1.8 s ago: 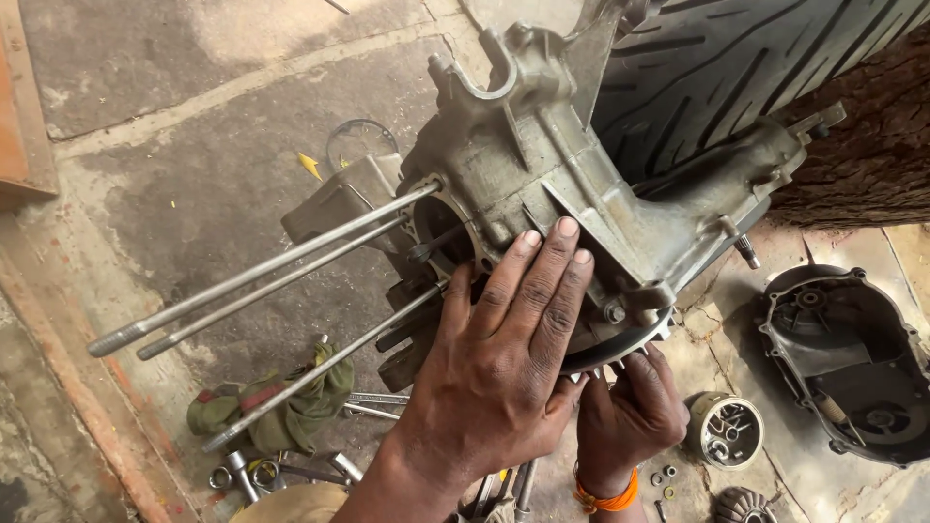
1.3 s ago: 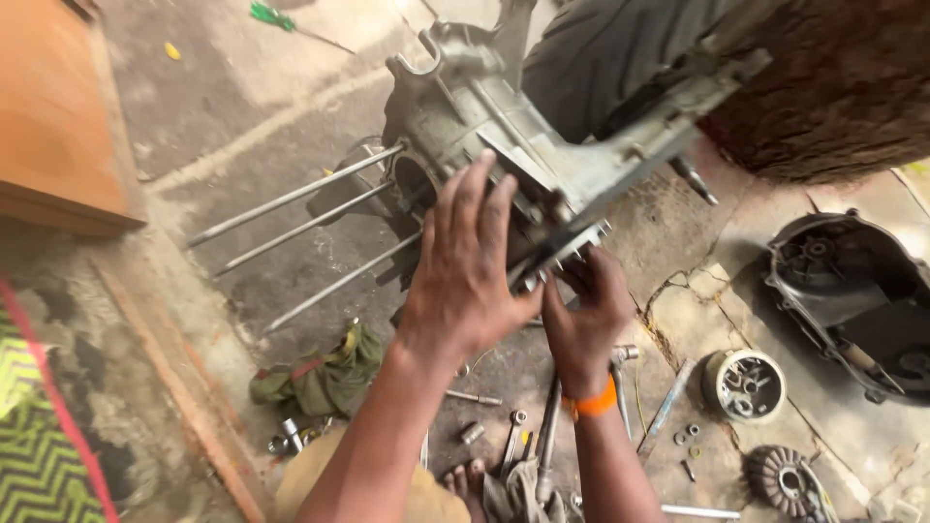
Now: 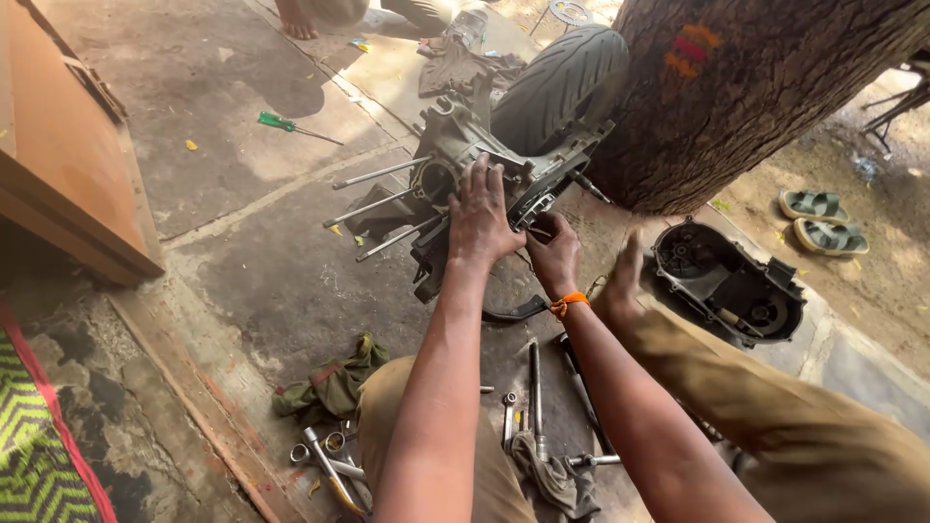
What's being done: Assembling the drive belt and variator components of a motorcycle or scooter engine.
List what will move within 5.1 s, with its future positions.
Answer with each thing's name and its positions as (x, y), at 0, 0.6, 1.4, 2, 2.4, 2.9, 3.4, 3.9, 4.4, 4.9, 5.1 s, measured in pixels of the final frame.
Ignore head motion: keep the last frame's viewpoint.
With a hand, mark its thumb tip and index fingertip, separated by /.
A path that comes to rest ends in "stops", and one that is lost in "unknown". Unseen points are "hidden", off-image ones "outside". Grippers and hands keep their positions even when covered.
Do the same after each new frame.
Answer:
steel socket: (481, 389) (481, 389) (481, 389) (509, 316) (530, 265) (541, 202) (540, 204) (537, 214) (534, 223) (529, 225) (526, 227)
claw hammer: (581, 385) (581, 385) (581, 385) (581, 385) (581, 385) (581, 385) (581, 385) (581, 385) (571, 353) (549, 329) (524, 292)
toothed steel ratchet washer: (539, 232) (555, 220) (544, 265) (542, 328) stops
finned variator pulley plate: (532, 212) (528, 199) (519, 201) (517, 195) (526, 200) (523, 201) (520, 210) stops
left hand: (524, 236)/(498, 165) (520, 218)/(500, 142) (504, 218)/(503, 146) (494, 214)/(485, 150) (513, 214)/(504, 142) (513, 219)/(502, 146) (541, 221)/(535, 186) (523, 219)/(528, 215) (523, 217)/(525, 222) (520, 217)/(518, 223) (516, 218)/(513, 227)
right hand: (526, 229)/(536, 214) (528, 231)/(534, 224) (522, 273)/(524, 275) (478, 398)/(473, 390) (525, 272)/(528, 258) (530, 213)/(542, 199) (528, 213)/(538, 199) (534, 210)/(547, 206) (570, 333)/(584, 327) (553, 312)/(547, 315) (531, 289)/(516, 294)

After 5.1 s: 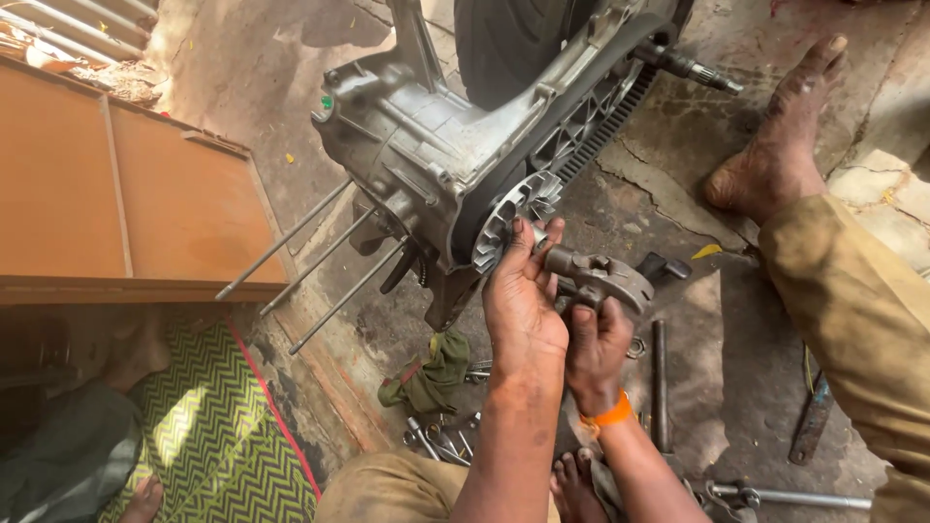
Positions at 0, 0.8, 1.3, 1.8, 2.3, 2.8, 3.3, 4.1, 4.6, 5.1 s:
steel socket: (538, 235) (529, 242) (524, 239) (590, 314) hidden hidden hidden hidden hidden hidden
claw hammer: (596, 298) (588, 302) (686, 324) (763, 378) (773, 381) stops
left hand: (516, 227)/(534, 225) (516, 229)/(525, 228) (510, 225)/(527, 222) (600, 326)/(600, 335) (562, 364)/(551, 352) (509, 265)/(511, 224) (515, 249)/(536, 203) (512, 262)/(526, 192) (524, 252)/(545, 199) (521, 256)/(530, 205)
right hand: (583, 310)/(577, 306) (566, 307)/(574, 285) (667, 316)/(690, 321) (741, 361)/(761, 349) (538, 252)/(552, 225) (520, 238)/(534, 209) (540, 233)/(553, 214) (594, 192)/(586, 193) (568, 210)/(583, 211) (562, 214)/(581, 173)

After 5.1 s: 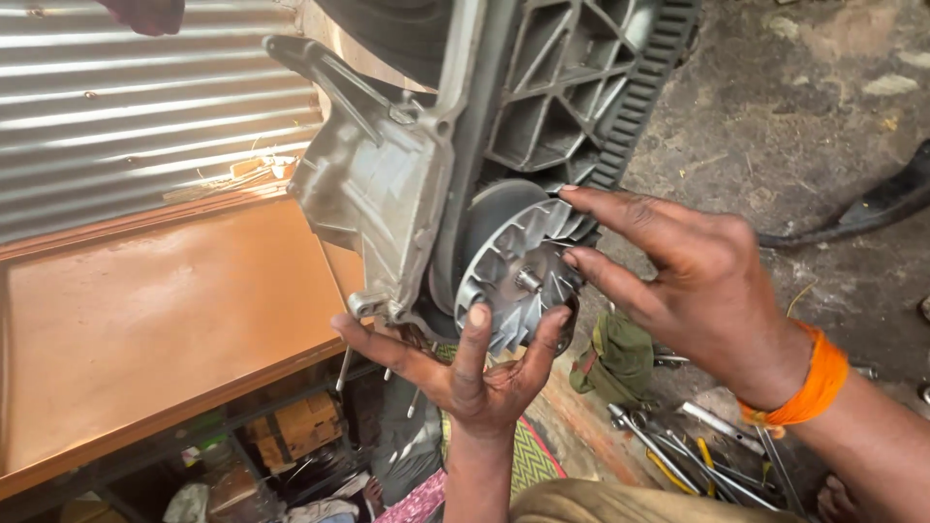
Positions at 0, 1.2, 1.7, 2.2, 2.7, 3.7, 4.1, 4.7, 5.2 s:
toothed steel ratchet washer: (926, 308) (926, 308) (926, 308) (926, 308) (926, 308) outside (792, 303) (522, 279) (528, 269)
finned variator pulley plate: (523, 276) (530, 272) (519, 283) (516, 278) (520, 268) (528, 238) (545, 256) (524, 252) (526, 250)
left hand: (559, 313)/(485, 314) (552, 316)/(491, 304) (538, 323)/(482, 323) (530, 322)/(472, 314) (533, 301)/(480, 295) (523, 288)/(472, 269) (540, 286)/(495, 283) (545, 300)/(479, 273) (569, 305)/(471, 275)
right hand: (574, 262)/(572, 189) (685, 304)/(696, 267) (530, 314)/(539, 291) (516, 308)/(521, 279) (515, 302)/(525, 275) (908, 309)/(920, 282) (779, 312)/(809, 282) (528, 302)/(529, 242) (537, 290)/(543, 235)

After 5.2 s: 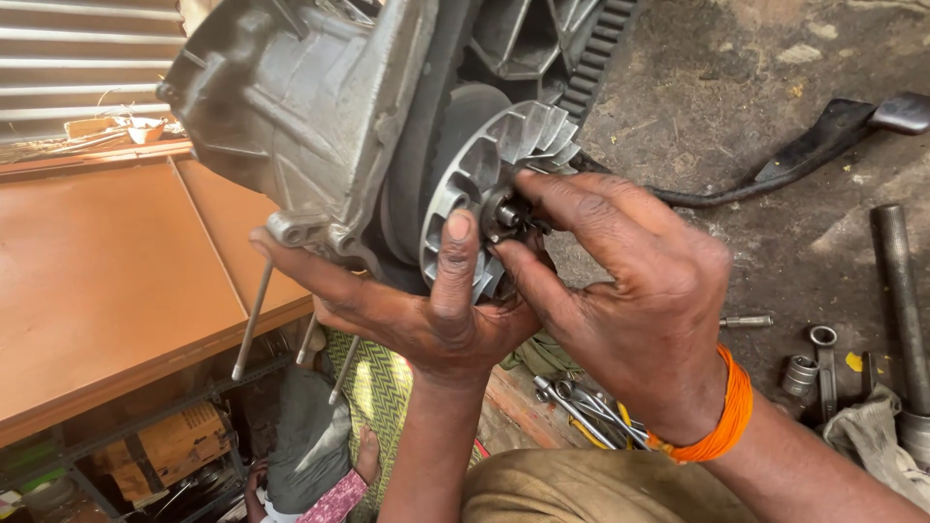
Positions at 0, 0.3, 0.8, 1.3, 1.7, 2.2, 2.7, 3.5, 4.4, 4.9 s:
toothed steel ratchet washer: (507, 214) (510, 214) (504, 218) (499, 217) (496, 218) (519, 218) (518, 212) (509, 246) (506, 251) (516, 263)
finned variator pulley plate: (497, 200) (500, 198) (495, 203) (496, 200) (492, 201) (500, 201) (493, 226) (505, 240) (484, 240) (489, 226)
left hand: (542, 259)/(444, 220) (548, 274)/(443, 224) (543, 276)/(438, 233) (545, 287)/(443, 233) (532, 273)/(453, 231) (527, 254)/(489, 225) (520, 252)/(482, 241) (474, 267)/(406, 275) (477, 290)/(410, 281) (514, 276)/(496, 238)
right hand: (512, 241)/(526, 174) (500, 243)/(528, 182) (501, 253)/(520, 191) (497, 252)/(519, 195) (500, 253)/(522, 204) (511, 255)/(532, 199) (559, 224)/(551, 189) (530, 248)/(546, 140) (525, 250)/(539, 154) (506, 275)/(504, 219)

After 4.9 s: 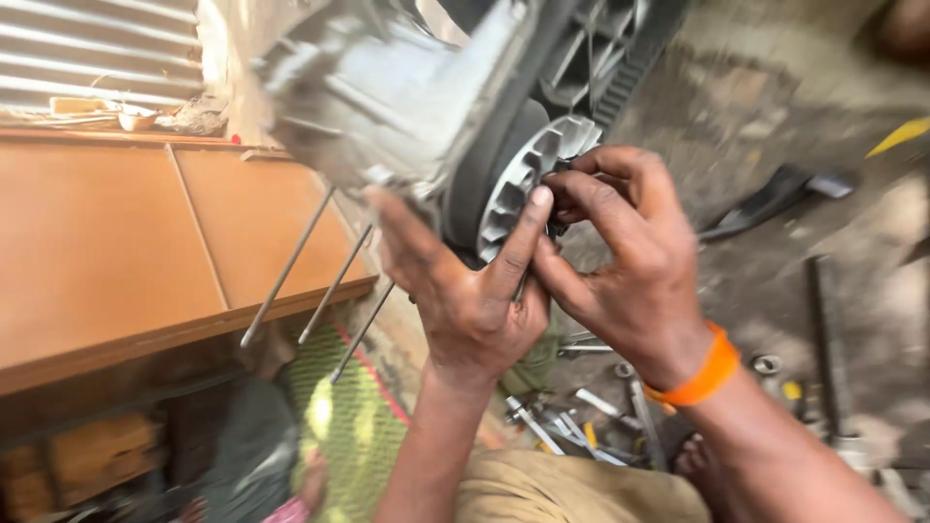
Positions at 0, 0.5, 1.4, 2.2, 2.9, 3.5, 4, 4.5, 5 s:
toothed steel ratchet washer: (557, 211) (738, 302) (791, 317) stops
finned variator pulley plate: (535, 186) (529, 198) (529, 198) (557, 183) (538, 197) (534, 187) (532, 188) (552, 164) (520, 188)
left hand: (538, 241)/(537, 198) (381, 394)/(294, 346) (384, 336)/(398, 303) (525, 244)/(579, 194) (475, 255)/(532, 187) (484, 261)/(571, 199) (507, 241)/(569, 189) (515, 224)/(583, 175) (494, 241)/(561, 174)
right hand: (539, 230)/(551, 177) (727, 313)/(752, 294) (753, 313)/(777, 290) (576, 197)/(584, 159) (584, 188)/(589, 162) (568, 181)/(584, 167) (552, 196)/(560, 180) (574, 169)/(594, 92) (546, 134)/(527, 118)

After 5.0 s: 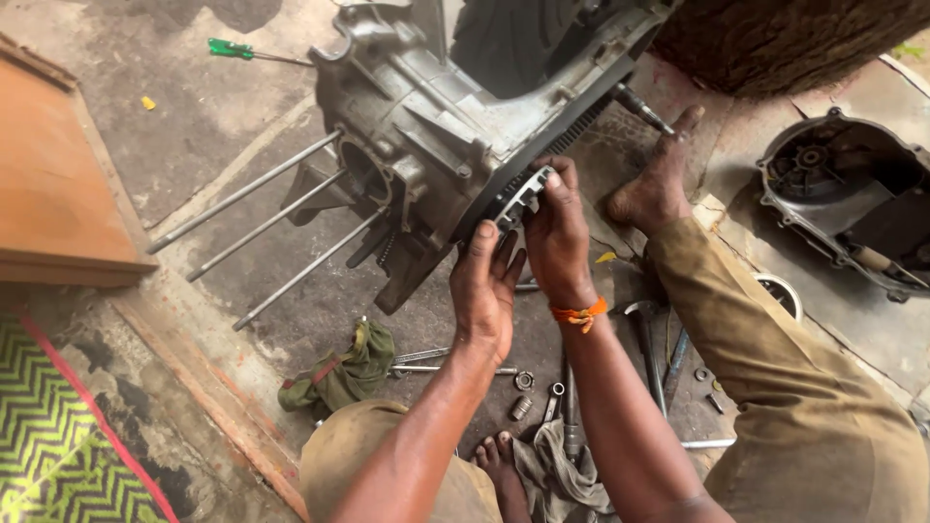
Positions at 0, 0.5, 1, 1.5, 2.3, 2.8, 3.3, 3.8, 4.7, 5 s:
finned variator pulley plate: (523, 200) (525, 202) (529, 207) (527, 209) (542, 231) (547, 214) (557, 229) (572, 224) (568, 234) (561, 221)
left hand: (482, 231)/(496, 218) (487, 232)/(501, 219) (476, 218)/(488, 234) (468, 225)/(477, 247) (518, 253)/(502, 219) (508, 225)/(497, 226) (487, 211)/(483, 243) (492, 198)/(473, 254) (500, 219)/(483, 269) (494, 221)/(479, 271)
right hand: (559, 176)/(541, 166) (568, 170)/(549, 169) (562, 167)/(538, 161) (556, 161)/(532, 159) (567, 201)/(552, 201) (535, 208)/(529, 205) (553, 178)/(533, 188) (570, 183)/(544, 182) (558, 192)/(540, 195) (549, 189)/(535, 198)

